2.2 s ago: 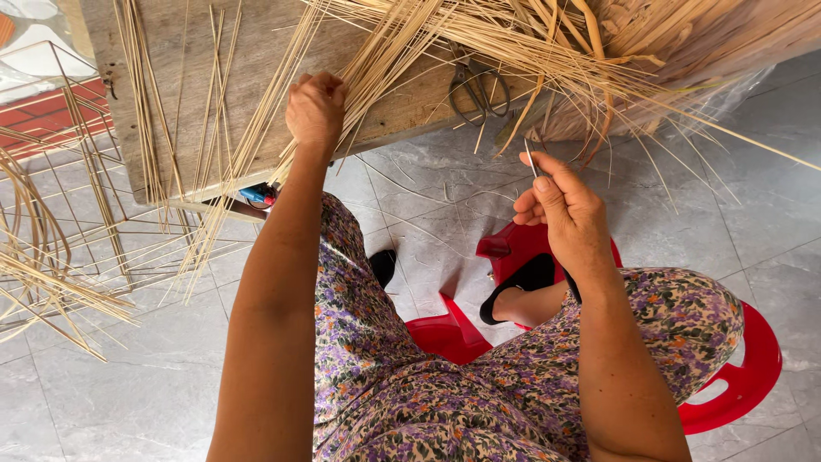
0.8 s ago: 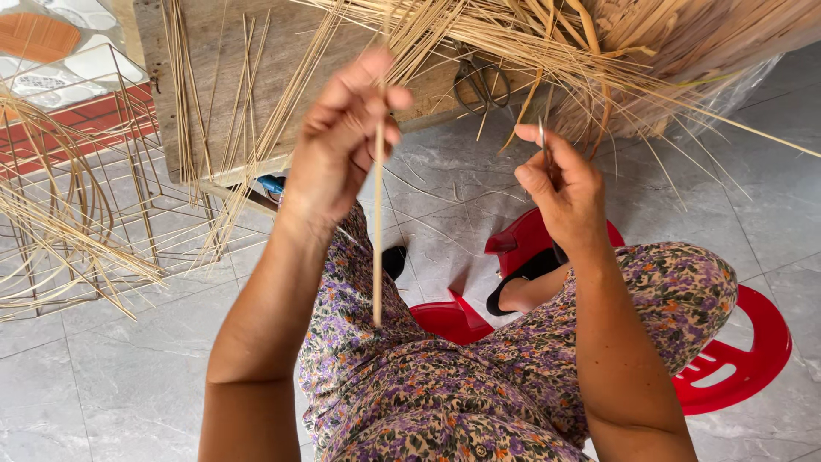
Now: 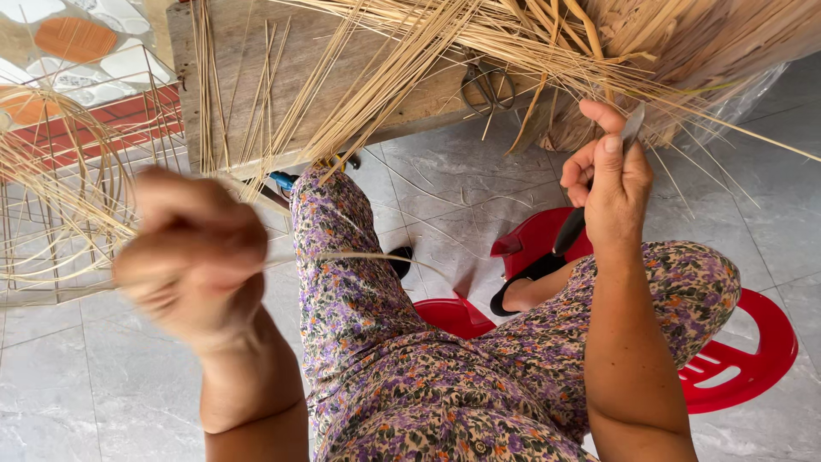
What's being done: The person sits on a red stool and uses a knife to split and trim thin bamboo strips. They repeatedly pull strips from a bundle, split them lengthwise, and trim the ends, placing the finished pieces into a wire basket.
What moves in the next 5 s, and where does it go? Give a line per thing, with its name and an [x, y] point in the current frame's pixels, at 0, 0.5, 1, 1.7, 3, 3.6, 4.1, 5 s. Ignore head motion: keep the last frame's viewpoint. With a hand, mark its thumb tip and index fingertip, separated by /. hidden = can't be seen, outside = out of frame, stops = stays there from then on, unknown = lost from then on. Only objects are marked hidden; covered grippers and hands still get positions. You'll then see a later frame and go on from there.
black-handled knife: [600, 180] [525, 207] [527, 191] [528, 212] [553, 227] [550, 233] [550, 230] [532, 225]
thin bamboo strip: [289, 259] [480, 152] [486, 186] [497, 181] [472, 174] [496, 183] [508, 190] [481, 162]
left hand: [251, 243]/[246, 246] [464, 174]/[471, 155] [464, 174]/[477, 146] [526, 145]/[522, 128] [510, 155]/[522, 133] [528, 171]/[540, 150] [531, 177]/[546, 151] [524, 172]/[525, 114]
right hand: [616, 134]/[586, 110] [526, 204]/[542, 119] [514, 185]/[499, 160] [495, 184]/[485, 198] [565, 193]/[550, 137] [566, 205]/[556, 150] [560, 192]/[561, 159] [527, 175]/[523, 148]

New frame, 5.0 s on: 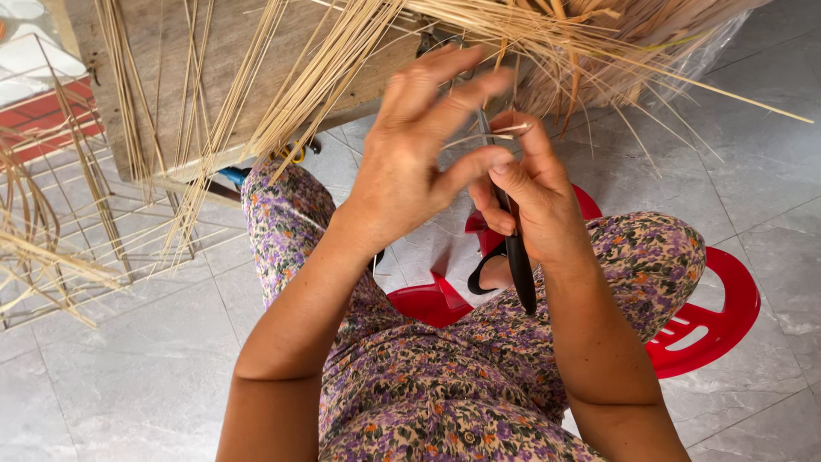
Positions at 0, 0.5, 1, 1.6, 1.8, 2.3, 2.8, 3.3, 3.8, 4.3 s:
black-handled knife: [505, 208] [469, 218] [480, 200] [476, 205] [467, 220] [481, 229] [494, 207] [488, 211] [455, 227] [450, 230]
thin bamboo strip: [449, 145] [432, 118] [446, 124] [443, 110] [422, 86] [438, 115] [452, 139] [463, 159] [430, 169] [441, 158]
thin split bamboo strip: hidden hidden hidden hidden hidden hidden hidden [309, 92] [366, 104] [381, 78]
right hand: [497, 156]/[491, 127] [434, 158]/[431, 144] [457, 139]/[450, 129] [446, 141]/[439, 134] [429, 166]/[428, 160] [453, 185]/[456, 182] [468, 150]/[459, 143] [460, 165]/[457, 172] [422, 201]/[414, 196] [416, 198]/[408, 196]

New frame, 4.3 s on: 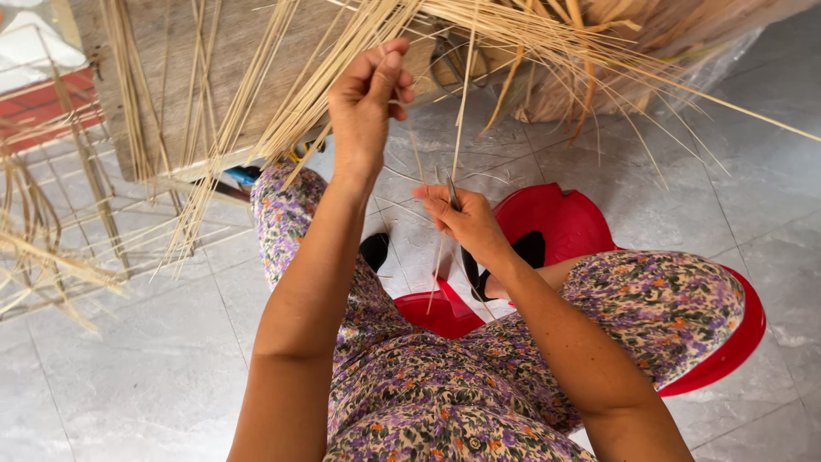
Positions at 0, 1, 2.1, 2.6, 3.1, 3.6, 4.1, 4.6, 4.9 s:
black-handled knife: [462, 234] [500, 184] [517, 191] [520, 187] [510, 188] [502, 186] [499, 193] [531, 199] [549, 201]
thin bamboo strip: [457, 160] [513, 141] [520, 172] [513, 189] [500, 192] [521, 133] [509, 136] [532, 164] [507, 234]
thin split bamboo strip: [403, 77] [273, 130] [219, 110] hidden hidden hidden hidden hidden hidden
left hand: [393, 58]/[404, 45] [282, 150]/[290, 140] [241, 96]/[242, 99] [273, 93]/[274, 97] unknown
right hand: [430, 199]/[421, 197] [474, 149]/[467, 143] [492, 159]/[487, 154] [495, 162]/[489, 155] [485, 162]/[479, 157] [478, 159]/[471, 151] [476, 170]/[464, 167] [515, 154]/[490, 162] [542, 159]/[501, 177]

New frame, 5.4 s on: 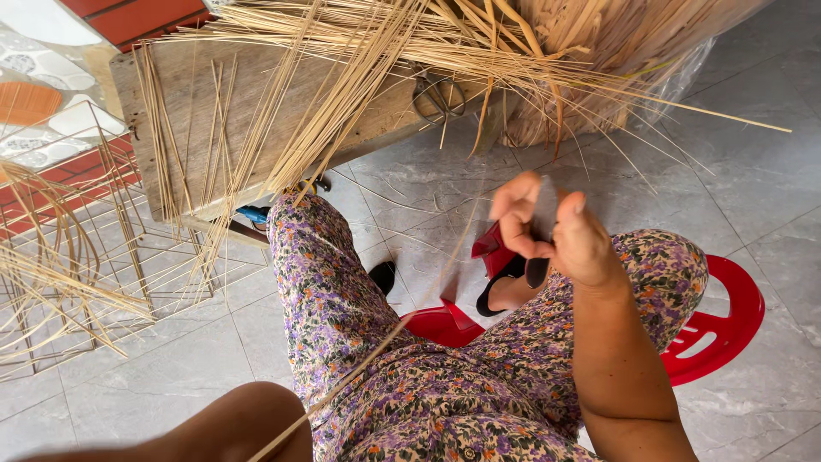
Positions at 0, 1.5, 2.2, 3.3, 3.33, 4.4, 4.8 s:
black-handled knife: [543, 231] [533, 254] [529, 256] [514, 248] [514, 248] [519, 251] [476, 264]
thin bamboo strip: [378, 349] [474, 226] [472, 228] [461, 222] [460, 222] [445, 193] [443, 167]
left hand: [260, 301]/[238, 279] [485, 218]/[513, 172] [479, 215]/[509, 175] [487, 204]/[493, 169] [486, 203]/[493, 169] [467, 201]/[464, 153] [450, 156]/[453, 146]
right hand: [581, 198]/[499, 208] [551, 225]/[529, 173] [544, 227]/[527, 179] [524, 209]/[513, 176] [525, 209]/[513, 176] [507, 203]/[495, 180] [443, 215]/[436, 197]

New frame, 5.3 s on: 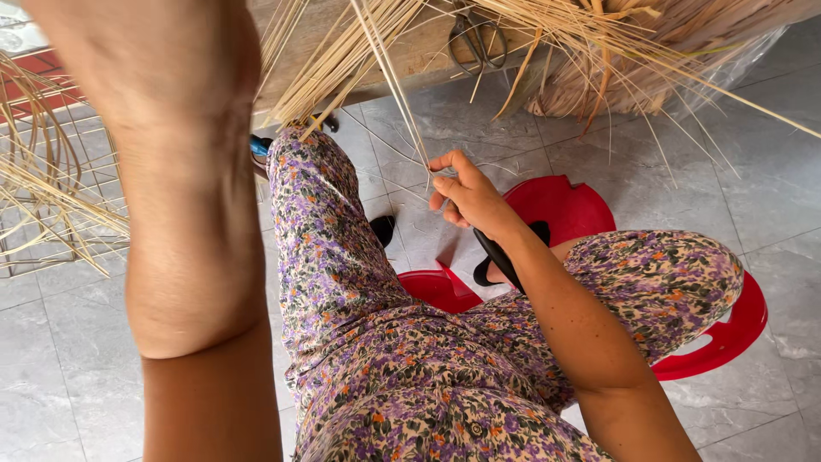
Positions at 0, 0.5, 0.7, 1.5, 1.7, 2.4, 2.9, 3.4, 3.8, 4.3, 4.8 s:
black-handled knife: [477, 231] [522, 216] [518, 218] [486, 227] [499, 214] [461, 207] [468, 201] [471, 197] [474, 200] [486, 199] [532, 205]
thin bamboo strip: [398, 96] [498, 110] [481, 109] [345, 82] [306, 74] [415, 80] [241, 67] [250, 71] [256, 68] hidden hidden
right hand: [437, 179]/[432, 170] [494, 142]/[489, 134] [483, 145]/[477, 137] [453, 175]/[452, 168] [469, 145]/[461, 146] [432, 168]/[425, 172] [439, 164]/[431, 167] [444, 165]/[435, 166] [450, 162]/[440, 165] [464, 154]/[453, 161] [522, 154]/[500, 160]

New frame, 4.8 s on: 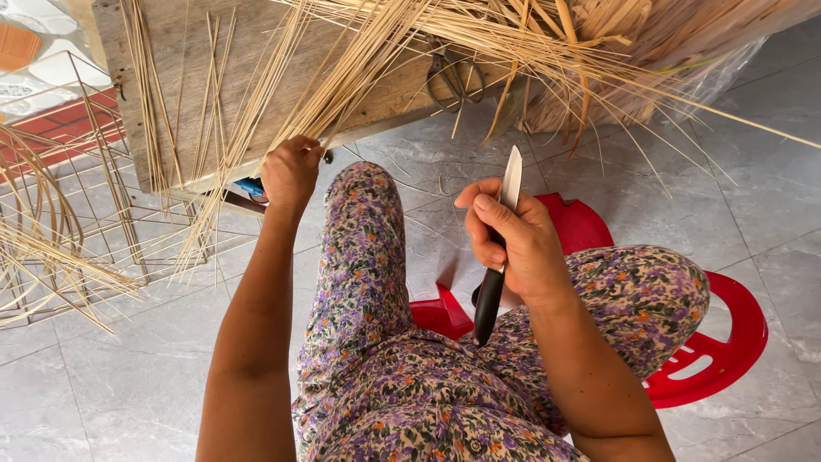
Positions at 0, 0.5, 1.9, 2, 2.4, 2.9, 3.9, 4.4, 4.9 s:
black-handled knife: [498, 246] [466, 295] [438, 264] [439, 262] [455, 199] [467, 144] [456, 172] [458, 172] [468, 168]
thin bamboo strip: hidden hidden hidden hidden hidden hidden [297, 78] [307, 100] [443, 124]
left hand: [319, 147]/[314, 147] [322, 181]/[305, 175] [323, 165]/[310, 144] [344, 173]/[338, 154] [398, 201]/[400, 196] [398, 199]/[399, 190] [300, 79]/[288, 81] [321, 71]/[323, 49] [439, 112]/[448, 80]
right hand: [485, 199]/[466, 205] [444, 256]/[422, 260] [426, 247]/[411, 237] [431, 241]/[415, 233] [451, 174]/[437, 165] [458, 134]/[459, 112] [450, 159]/[441, 146] [447, 160]/[440, 143] [444, 163]/[445, 139]

